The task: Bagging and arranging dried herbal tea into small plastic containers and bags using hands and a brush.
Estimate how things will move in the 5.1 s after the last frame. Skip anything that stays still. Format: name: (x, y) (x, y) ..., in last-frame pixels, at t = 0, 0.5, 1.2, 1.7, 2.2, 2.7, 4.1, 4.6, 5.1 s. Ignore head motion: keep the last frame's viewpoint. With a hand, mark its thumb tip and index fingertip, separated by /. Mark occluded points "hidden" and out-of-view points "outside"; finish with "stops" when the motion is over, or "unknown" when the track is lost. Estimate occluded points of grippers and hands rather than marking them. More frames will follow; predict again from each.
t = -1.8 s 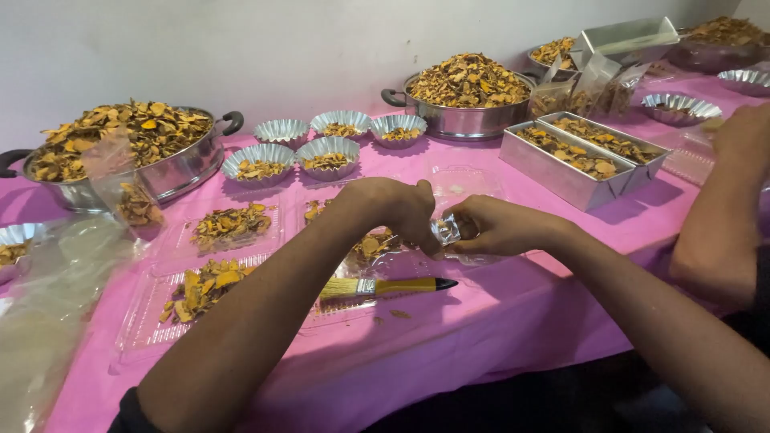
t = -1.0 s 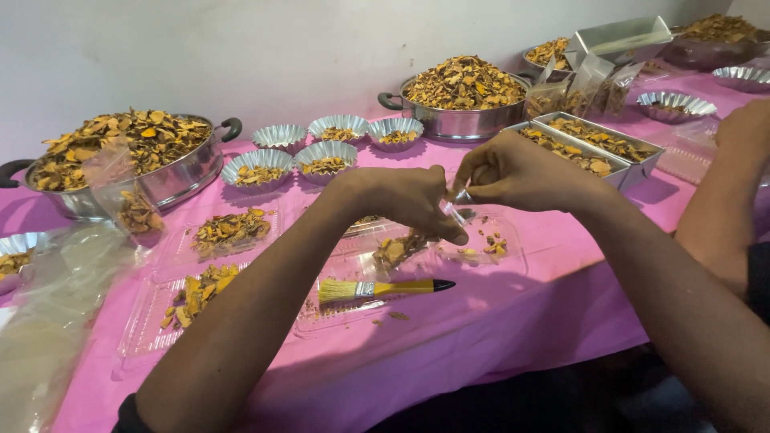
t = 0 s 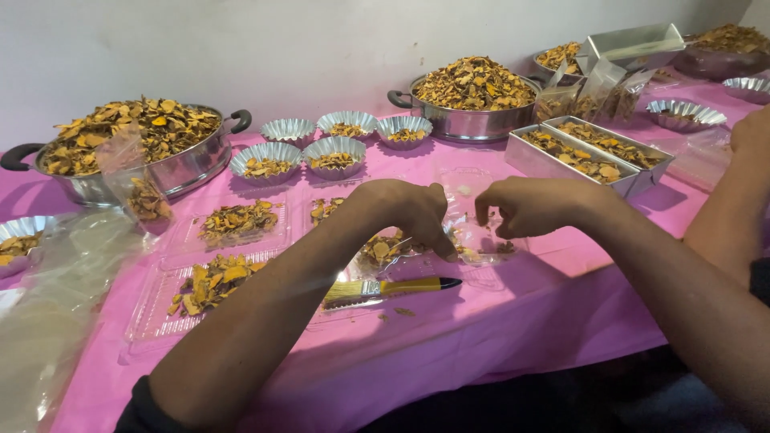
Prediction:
small clear zip bag of dried herbs: (391, 247) (391, 243) (388, 246) (390, 246) (390, 240) (391, 234) (393, 237) (411, 228) (427, 216)
small clear clamshell container: (475, 216) (475, 216) (486, 209) (492, 202) (498, 191) (540, 168) (576, 173) (607, 152) (553, 113)
left hand: (455, 266)/(425, 219) (450, 262)/(420, 215) (445, 261)/(416, 213) (453, 264)/(418, 215) (457, 258)/(416, 209) (451, 246)/(422, 210) (456, 253)/(423, 207) (473, 221)/(446, 190) (483, 197)/(437, 185)
right hand: (500, 229)/(483, 224) (502, 195)/(534, 225) (496, 173)/(490, 190) (505, 188)/(501, 194) (519, 170)/(516, 177) (561, 172)/(555, 165) (556, 198)/(575, 156) (586, 171)/(625, 121) (552, 120)/(578, 76)

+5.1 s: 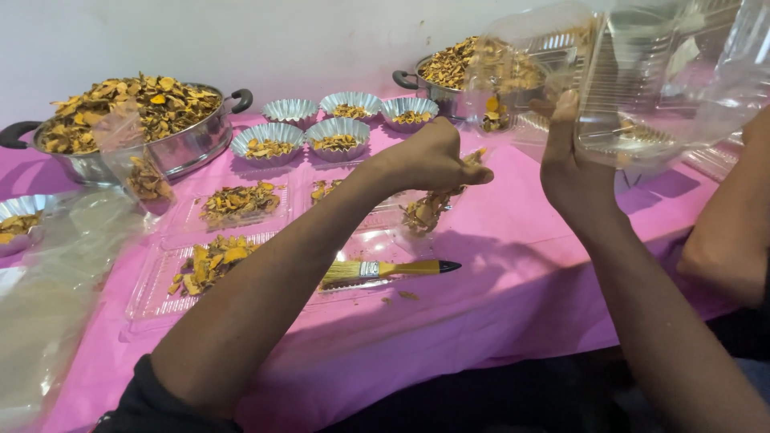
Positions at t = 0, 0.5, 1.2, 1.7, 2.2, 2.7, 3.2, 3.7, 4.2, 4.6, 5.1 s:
small clear zip bag of dried herbs: (433, 200) (436, 199) (409, 149) (450, 96) (444, 106) (518, 179) (516, 238) (512, 249) (498, 238) (492, 259) (480, 310)
small clear clamshell container: (584, 78) (527, 90) (558, 93) (481, 178) (475, 204) stops
left hand: (491, 181)/(444, 168) (489, 178)/(445, 153) (464, 126)/(432, 109) (495, 78)/(441, 44) (491, 56)/(404, 44) (533, 105)/(493, 119) (530, 190)/(494, 171) (537, 213)/(506, 210) (540, 193)/(495, 185) (547, 196)/(510, 186) (577, 268)/(531, 243)
right hand: (568, 99)/(598, 52) (547, 80)/(545, 60) (550, 96)/(528, 88) (477, 183)/(515, 182) (488, 135)/(494, 126) (566, 161)/(543, 132) (561, 205)/(570, 190) (548, 217)/(560, 210) (559, 206)/(555, 216) (571, 225)/(570, 232) (556, 299)/(570, 331)

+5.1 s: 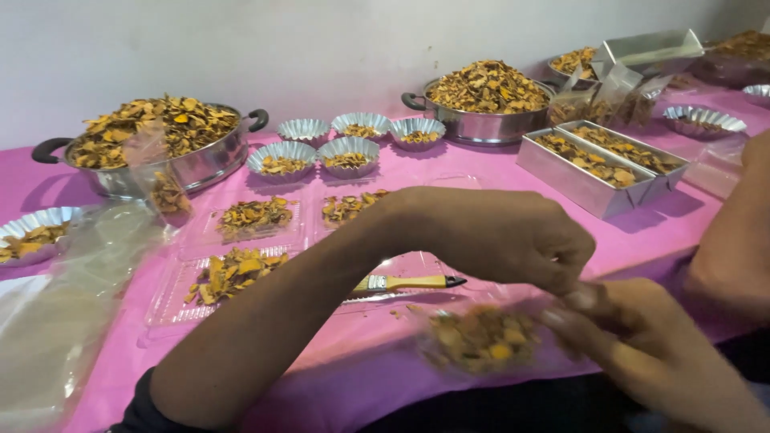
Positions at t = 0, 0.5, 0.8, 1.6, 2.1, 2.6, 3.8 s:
small clear zip bag of dried herbs: (487, 334) hidden hidden (285, 80) (227, 144) (219, 154) hidden
left hand: (582, 295)/(537, 269) (537, 131)/(493, 144) (578, 201)/(529, 210) (261, 41)/(256, 58) (217, 123)/(216, 121) (195, 135)/(166, 110) (387, 128)/(353, 131)

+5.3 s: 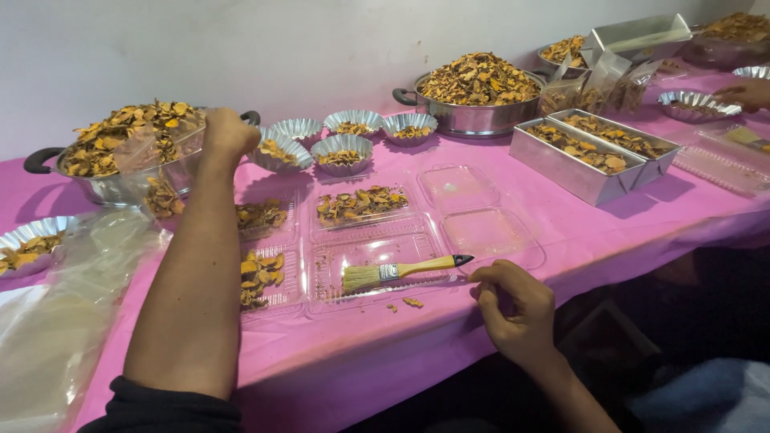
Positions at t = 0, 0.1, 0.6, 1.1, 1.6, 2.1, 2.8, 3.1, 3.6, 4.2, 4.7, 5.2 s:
yellow-handled brush: (405, 269) (405, 269) (405, 269) (400, 279) (431, 275) (445, 237) (427, 225) (418, 241) (420, 233) (429, 264) (443, 242) (451, 239)
fluted metal tin: (279, 150) (283, 149) (334, 144) (380, 169) (375, 193) (379, 211) (380, 201) (386, 196) (390, 196) (386, 190) (368, 157) (276, 152)
left hand: (246, 145)/(247, 140) (245, 136)/(245, 134) (293, 114)/(272, 104) (351, 125)/(347, 134) (366, 147)/(367, 155) (368, 163)/(367, 155) (376, 156)/(376, 161) (384, 150)/(381, 157) (390, 149)/(387, 158) (383, 143)/(384, 150) (347, 116)/(341, 124) (245, 131)/(242, 127)
right hand: (488, 287)/(471, 282) (486, 286)/(471, 275) (456, 274)/(449, 251) (443, 274)/(440, 273) (472, 277)/(475, 276) (491, 246)/(494, 236) (468, 238)/(468, 227) (459, 248)/(458, 240) (463, 244)/(461, 236) (466, 272)/(460, 264) (477, 257)/(477, 249) (476, 253)/(477, 246)

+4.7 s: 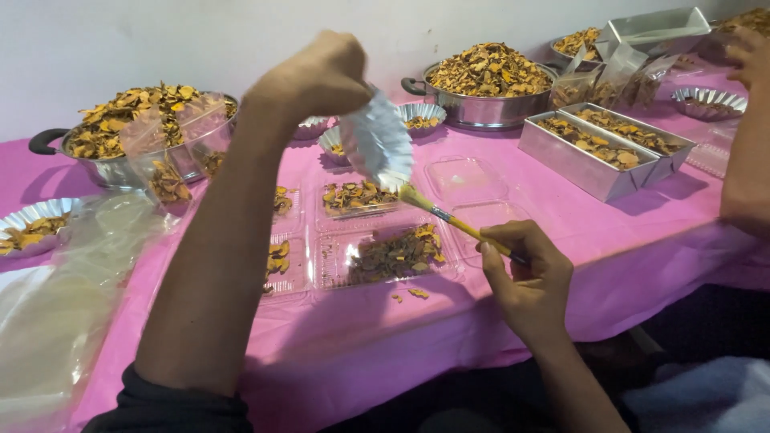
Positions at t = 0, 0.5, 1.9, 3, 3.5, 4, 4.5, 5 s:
yellow-handled brush: (458, 224) (462, 225) (478, 217) (482, 224) (480, 225) (476, 232) stops
fluted metal tin: (377, 141) (282, 135) (288, 152) stops
left hand: (356, 97)/(349, 106) (251, 113)/(248, 109) (411, 248)/(405, 241) (422, 238)/(413, 239) (421, 213)/(423, 217) (426, 237)/(419, 237) (398, 229)/(402, 230) (384, 227)/(389, 231)

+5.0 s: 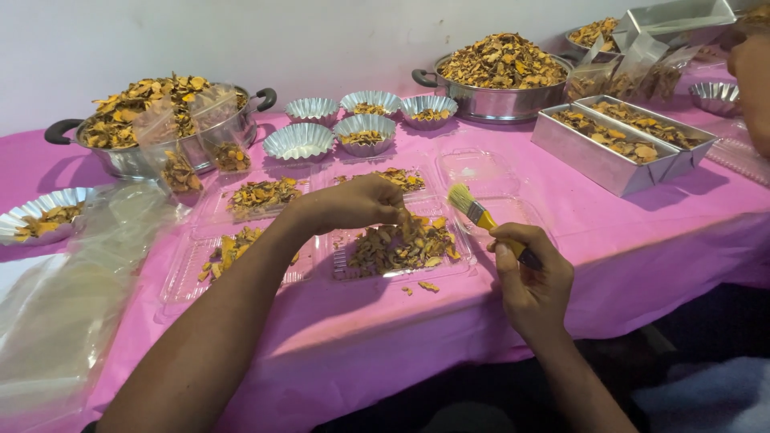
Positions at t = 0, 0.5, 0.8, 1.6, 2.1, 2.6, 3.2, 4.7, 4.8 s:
yellow-handled brush: (490, 223) (495, 216) (493, 222) (461, 253) (455, 186) (487, 179) (510, 193) (503, 236) (529, 210)
dried herb slice: (405, 223) (425, 208) (420, 213) (424, 200) (433, 212) (441, 171) (432, 164) (434, 190) (434, 191)
left hand: (395, 218)/(400, 222) (419, 203)/(403, 204) (420, 207)/(408, 209) (418, 190)/(404, 192) (433, 197)/(430, 204) (432, 187)/(437, 190) (425, 182)/(422, 186) (428, 207)/(426, 206) (420, 209)/(425, 207)
right hand: (501, 243)/(496, 233) (521, 233)/(517, 206) (518, 246)/(499, 235) (493, 262)/(470, 252) (448, 222)/(445, 206) (471, 181)/(474, 177) (510, 203)/(501, 186) (510, 230)/(493, 221) (538, 225)/(522, 210)

